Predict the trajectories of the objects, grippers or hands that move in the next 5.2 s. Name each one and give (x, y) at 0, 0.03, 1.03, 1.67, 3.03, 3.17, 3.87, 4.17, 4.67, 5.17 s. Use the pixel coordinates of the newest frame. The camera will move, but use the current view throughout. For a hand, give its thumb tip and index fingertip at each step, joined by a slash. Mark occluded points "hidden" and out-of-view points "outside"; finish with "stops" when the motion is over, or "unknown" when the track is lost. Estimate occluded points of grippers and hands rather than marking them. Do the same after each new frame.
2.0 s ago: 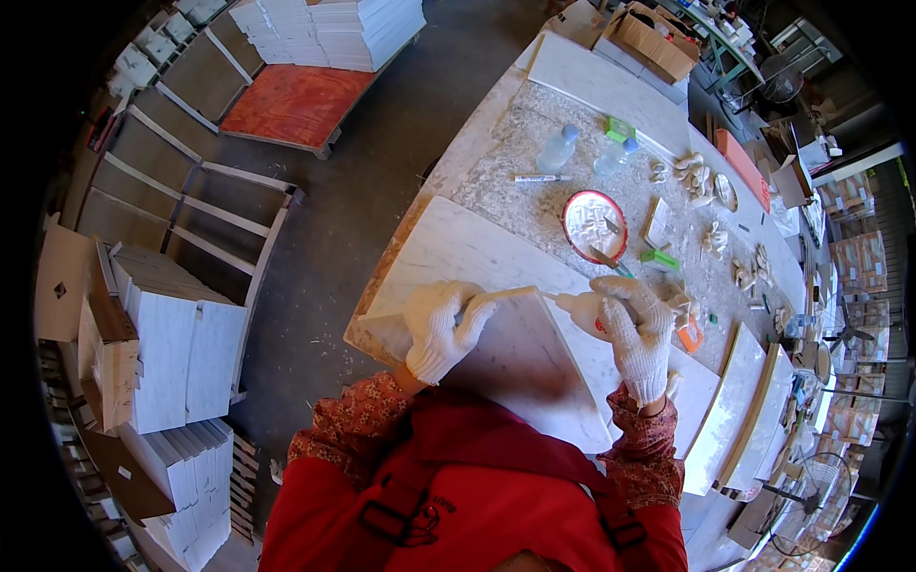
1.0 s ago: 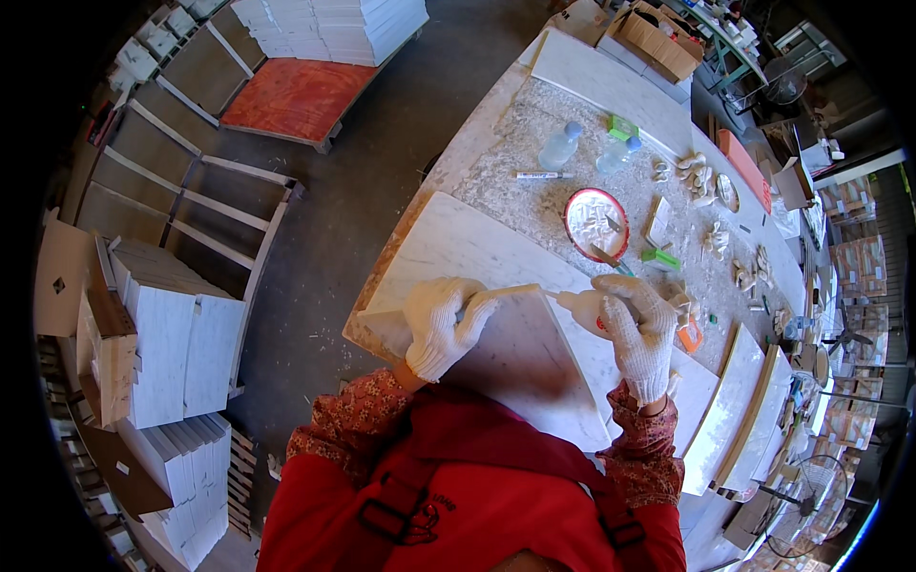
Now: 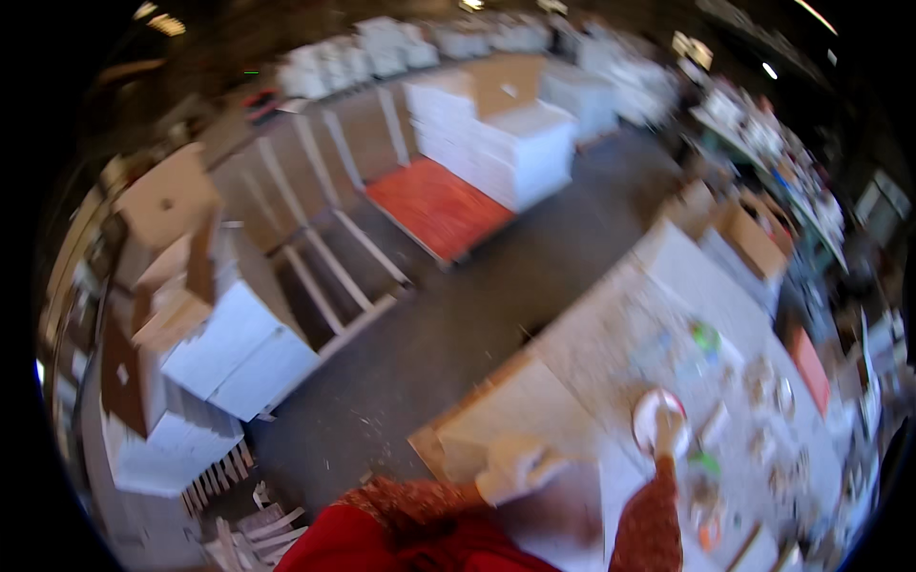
white marble tile: (555, 515) (556, 493) (511, 471) (514, 501) (575, 503) (571, 504) (520, 479) (516, 473) (498, 466) (512, 481)
flat metal scraper blade: (649, 425) (649, 425) (649, 425) (649, 425) (649, 425) (649, 425) (649, 425) (649, 425) (645, 414) (592, 563)
left hand: (552, 443)/(542, 440) (558, 441)/(545, 438) (456, 424)/(435, 403) (457, 472)/(462, 469) (598, 448)/(584, 433) (591, 449)/(580, 435) (526, 489)/(547, 471) (532, 503)/(554, 484) (535, 501)/(555, 482) (538, 490)/(556, 472)
right hand: (653, 388)/(658, 388) (651, 385)/(654, 388) (565, 494)/(572, 492) (573, 533)/(582, 534) (480, 518)/(490, 521) (478, 519)/(488, 520) (548, 560)/(546, 565) (629, 507)/(639, 505) (663, 422)/(664, 423) outside/(600, 566)

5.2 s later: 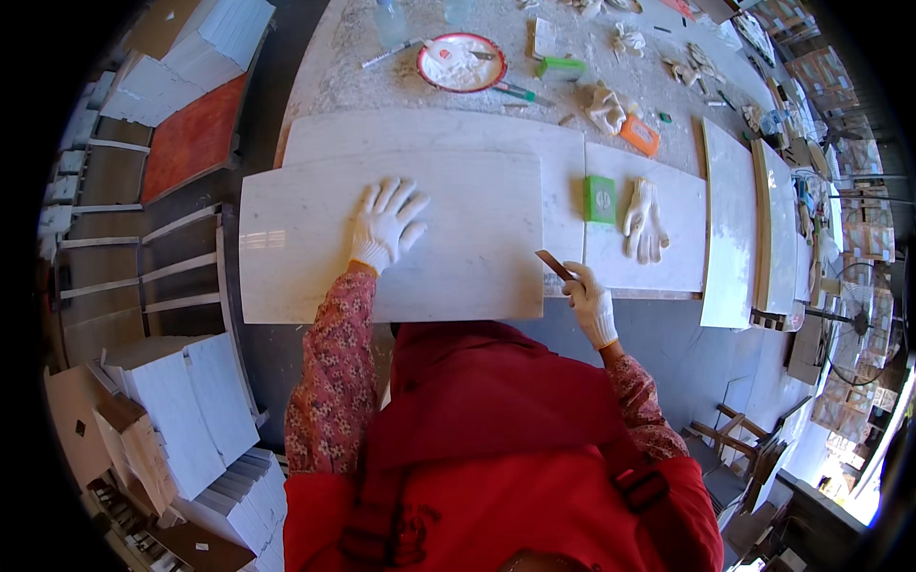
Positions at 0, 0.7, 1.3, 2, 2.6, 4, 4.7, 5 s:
flat metal scraper blade: (555, 266) (537, 302) (540, 299) stops
left hand: (424, 226)/(425, 195) (459, 217)/(447, 186) stops
right hand: (573, 279)/(568, 264) (554, 320)/(548, 302) (552, 321)/(547, 301) (545, 329)/(551, 311) stops

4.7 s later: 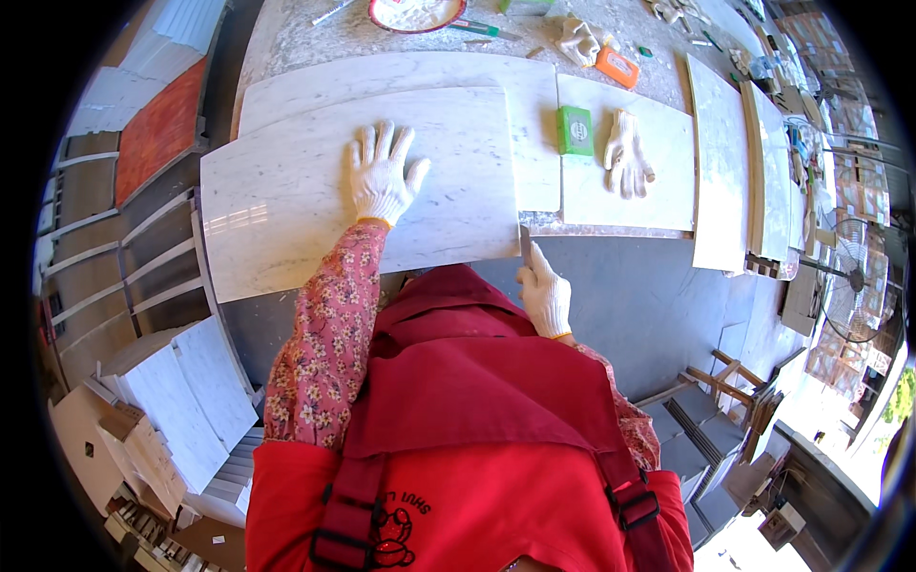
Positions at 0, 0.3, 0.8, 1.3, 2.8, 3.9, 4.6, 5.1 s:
white marble tile: (361, 189) (361, 189) (360, 187) (361, 186) (332, 107) (347, 98) (357, 81) (365, 73)
flat metal scraper blade: (525, 245) (524, 245) (528, 238) (574, 241) (548, 143) (581, 226) (561, 175) (589, 175)
left hand: (423, 160)/(406, 127) (423, 161)/(406, 129) (423, 176)/(407, 140) (392, 254)/(405, 223) (295, 92)/(330, 90) (305, 72)/(338, 69) (315, 46)/(348, 36) (319, 40)/(352, 33)
right hand: (526, 270)/(530, 244) (522, 270)/(528, 245) (537, 257)/(537, 244) (580, 237)/(579, 241) (600, 166)/(593, 154) (619, 217)/(612, 211) (601, 173)/(590, 164) (569, 175)/(562, 168)

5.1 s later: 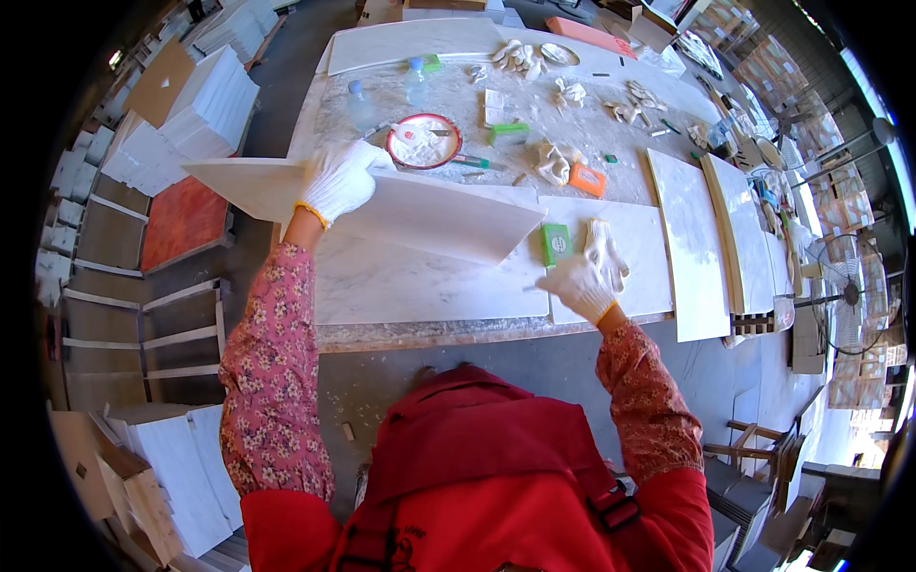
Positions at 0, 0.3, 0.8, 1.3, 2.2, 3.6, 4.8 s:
white marble tile: (386, 209) (374, 217) (362, 227) (358, 280) (386, 306) (398, 294) (370, 311)
flat metal scraper blade: (559, 278) (572, 276) (520, 269) (567, 342) (554, 417) (559, 386) (428, 167)
left hand: (352, 179)/(375, 174) (348, 190)/(370, 186) (342, 214)/(362, 212) (337, 308)/(364, 299) (486, 402)/(503, 365) (510, 342)/(509, 330) (427, 391)/(441, 366)
right hand: (546, 281)/(539, 276) (572, 275)/(578, 255) (527, 275)/(524, 264) (577, 355)/(581, 342) (560, 424)/(563, 417) (570, 393)/(569, 382) (515, 221)/(542, 200)

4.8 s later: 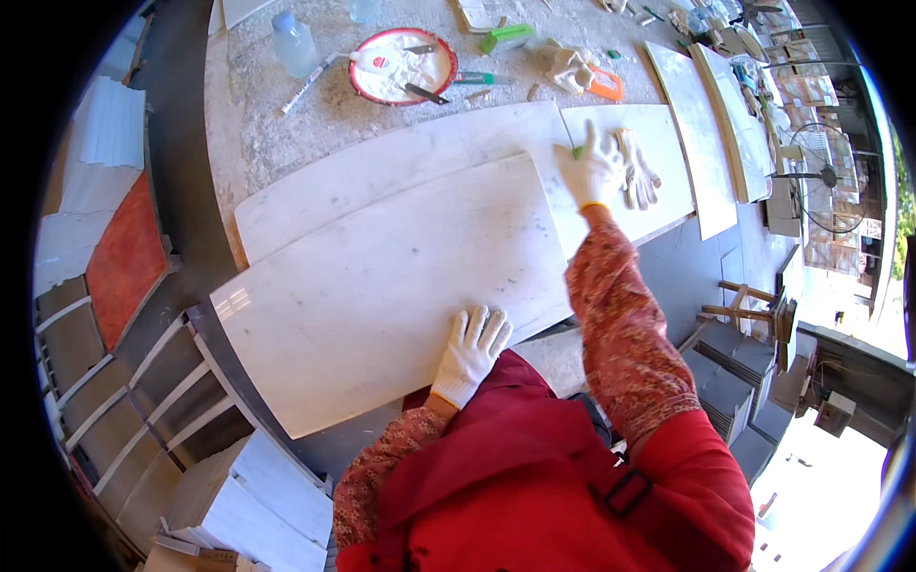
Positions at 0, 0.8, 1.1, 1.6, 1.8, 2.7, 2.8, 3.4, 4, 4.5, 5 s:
white marble tile: (398, 293) (413, 288) (415, 285) (420, 281) (428, 281) (429, 282) (432, 279) (430, 295) (451, 258) (386, 292) (375, 292)
green sanding block: (580, 152) (574, 311) (567, 293) (568, 317) (552, 261) (579, 334) (582, 330) (577, 337) (539, 342) (611, 198) (626, 187)
left hand: (499, 363)/(507, 331) (513, 259)/(505, 228) (510, 257)/(502, 227) (500, 261)/(496, 229) (501, 261)/(499, 228) (512, 271)/(510, 233) (515, 271)/(513, 233) (512, 270)/(512, 231) (497, 253)/(495, 217) (312, 343)/(281, 328) (245, 368)/(232, 363)
right hand: (547, 143)/(577, 116) (572, 324)/(577, 293) (562, 307)/(570, 281) (555, 321)/(567, 296) (554, 275)/(566, 252) (586, 329)/(598, 332) (583, 328)/(595, 329) (569, 335)/(599, 331) (537, 337)/(552, 345) (593, 211)/(624, 177) (556, 265)/(570, 252)

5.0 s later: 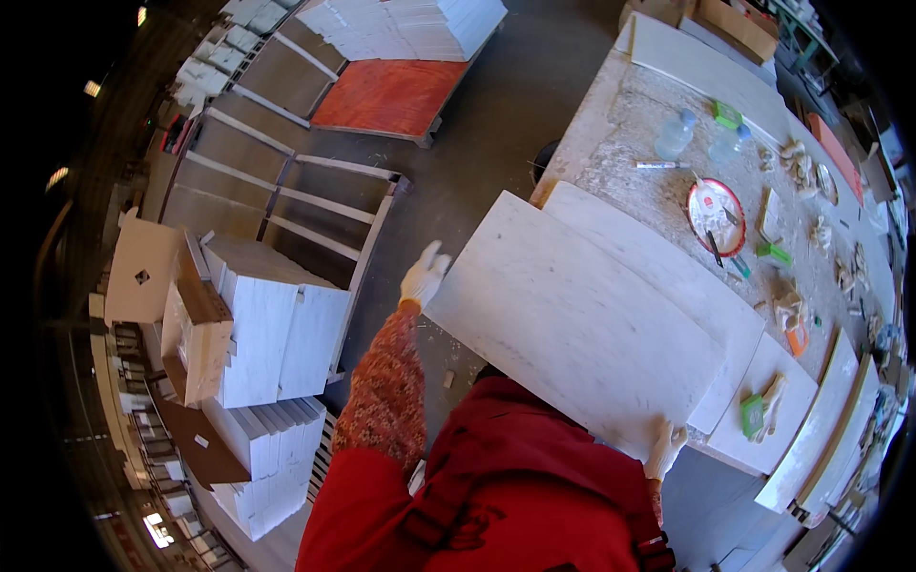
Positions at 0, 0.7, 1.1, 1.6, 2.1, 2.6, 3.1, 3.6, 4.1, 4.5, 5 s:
white marble tile: (572, 322) (431, 304) (268, 358) (251, 435) (287, 473) (263, 455) (244, 424) (247, 417) (241, 422) stops
left hand: (442, 259)/(431, 245) (343, 277)/(362, 281) (254, 428)/(265, 419) (351, 527)/(357, 515) (370, 523)/(370, 513) (314, 512)/(316, 502) (277, 484)/(282, 473) (280, 476)/(285, 465) (279, 476)/(285, 472) stops
right hand: (671, 422)/(683, 424) (568, 265)/(558, 262) (325, 222)/(328, 226) (192, 372)/(203, 369) (229, 437)/(237, 424) (222, 404)/(229, 397) (219, 389)/(223, 382) (227, 399)/(225, 394) (218, 399)/(219, 394) (215, 390)/(216, 386) (214, 390)/(214, 387)

